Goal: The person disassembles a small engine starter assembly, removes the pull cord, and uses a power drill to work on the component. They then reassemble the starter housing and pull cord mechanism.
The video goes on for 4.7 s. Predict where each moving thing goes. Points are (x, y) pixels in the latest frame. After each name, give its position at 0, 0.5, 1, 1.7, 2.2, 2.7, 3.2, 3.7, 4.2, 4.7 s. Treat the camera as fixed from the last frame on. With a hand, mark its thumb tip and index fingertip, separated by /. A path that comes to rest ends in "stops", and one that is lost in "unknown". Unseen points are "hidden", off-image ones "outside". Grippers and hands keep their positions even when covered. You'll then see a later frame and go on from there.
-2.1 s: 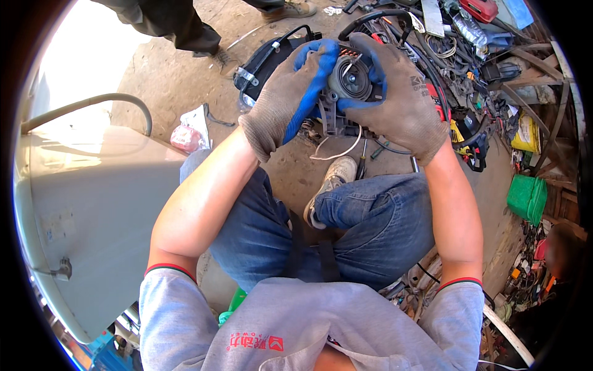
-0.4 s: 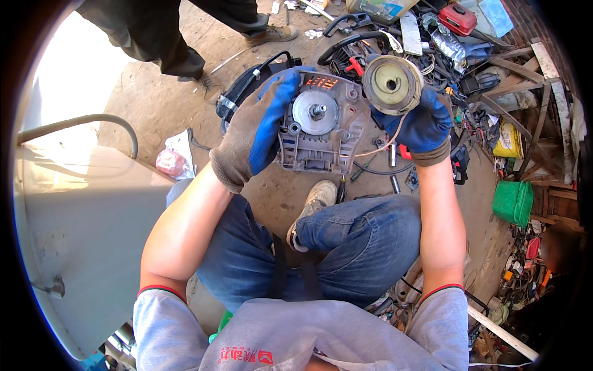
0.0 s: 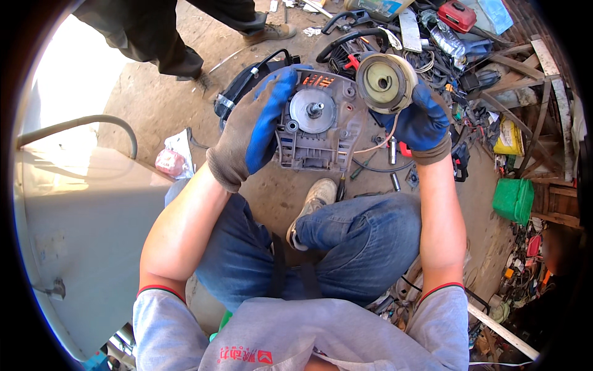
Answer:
grey starter housing: (318, 121) (317, 124) (318, 123) (314, 138) (315, 141) (314, 133) (312, 124) (313, 144) (348, 144) (349, 146)
white starter pulley with coil spring: (385, 83) (346, 104) (376, 82) (336, 107) (328, 113) (322, 112) (314, 104) (319, 115) (448, 95) (469, 113)
beige pull cord: (384, 143) (380, 142) (377, 141) (350, 167) (332, 184) (351, 172) (347, 174) (327, 177) (424, 140) (432, 145)
left hand: (304, 121)/(301, 73) (297, 85)/(313, 76) (296, 112)/(304, 66) (294, 94)/(305, 70) (297, 89)/(308, 74) (300, 95)/(315, 81) (286, 83)/(305, 79) (304, 95)/(305, 87) (337, 113)/(338, 114) (337, 137)/(338, 140)
right hand: (421, 93)/(385, 59) (361, 132)/(358, 67) (408, 83)/(375, 58) (348, 138)/(345, 69) (338, 143)/(331, 79) (349, 127)/(354, 77) (352, 128)/(349, 80) (318, 133)/(322, 77) (480, 103)/(458, 64) (488, 133)/(472, 99)

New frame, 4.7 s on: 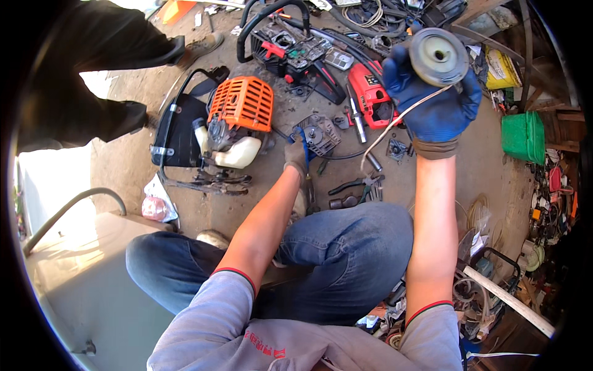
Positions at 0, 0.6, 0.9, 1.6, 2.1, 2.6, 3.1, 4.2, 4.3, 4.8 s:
white starter pulley with coil spring: (438, 57) (294, 96) (196, 196) (164, 198) (166, 206) (167, 213) (232, 232) (190, 270) (193, 269) (207, 271)
beige pull cord: (394, 121) (323, 155) (230, 233) hidden hidden (233, 185) (264, 202) (188, 234) (195, 234) hidden
green-handled needle-nose pliers: (311, 199) (311, 199) (311, 199) (311, 199) (311, 199) (311, 199) hidden (192, 297) (204, 294) (231, 293)
left hand: (301, 130)/(305, 131) (239, 142)/(229, 50) (216, 235)/(187, 148) (183, 213)/(154, 160) (187, 212)/(157, 192) (172, 210)/(172, 182) (235, 245)/(258, 246) (204, 285)/(214, 296) (212, 289)/(212, 287) (232, 291)/(211, 263)
right hand: (477, 79)/(435, 35) (334, 104)/(282, 51) (226, 223)/(172, 117) (186, 224)/(144, 125) (188, 252)/(131, 128) (377, 169)/(371, 169) (328, 214)/(335, 209) (316, 275)/(290, 257) (322, 276)/(294, 260) (330, 287)/(304, 271)

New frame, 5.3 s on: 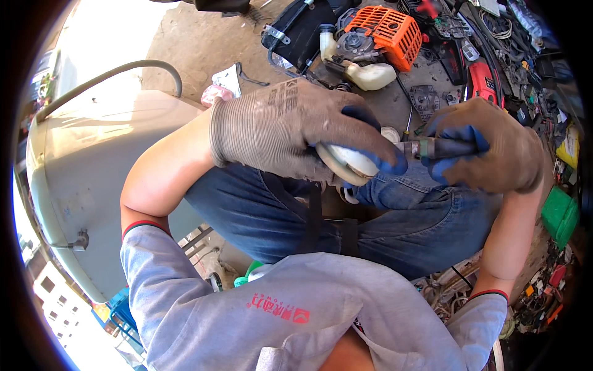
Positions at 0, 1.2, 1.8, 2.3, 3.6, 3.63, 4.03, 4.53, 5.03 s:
white starter pulley with coil spring: (349, 158) (355, 105) (355, 83) (367, 146) (399, 101) (402, 104) (399, 123) (404, 130) (443, 152)
beige pull cord: hidden (380, 124) (386, 123) (408, 81) (434, 165) stops
green-handled needle-nose pliers: (417, 148) (410, 105) (449, 45) (504, 57) hidden hidden (416, 197) stops
left hand: (341, 190)/(383, 141) (345, 159)/(387, 110) (348, 126)/(387, 84) (341, 197)/(393, 144) (403, 111)/(401, 102) (409, 112)/(406, 105) (400, 127)/(404, 118) (402, 111)/(411, 129) (420, 105)/(419, 123)
right hand: (455, 179)/(444, 136) (415, 134)/(430, 111) (454, 76)/(471, 75) (493, 57)/(508, 61) (423, 229)/(417, 231) (413, 222)/(408, 225) (389, 217)/(395, 217) (412, 170)/(425, 161) (450, 159)/(446, 141)

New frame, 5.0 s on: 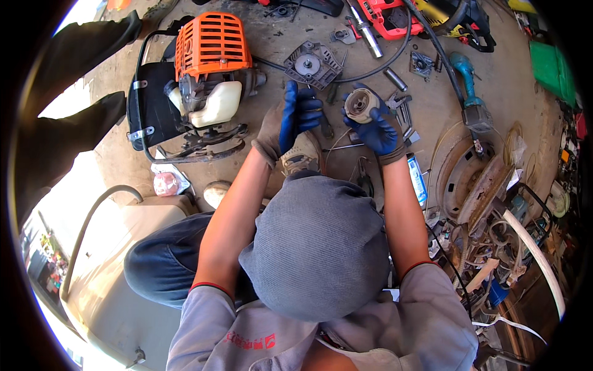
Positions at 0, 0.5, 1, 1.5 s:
left hand: (290, 83)/(315, 93) (117, 169)/(135, 142) (200, 269)/(182, 230) (133, 216)/(142, 193)
right hand: (373, 110)/(359, 89) (355, 103)/(370, 79) (356, 84)/(366, 72) (209, 25)/(244, 7)

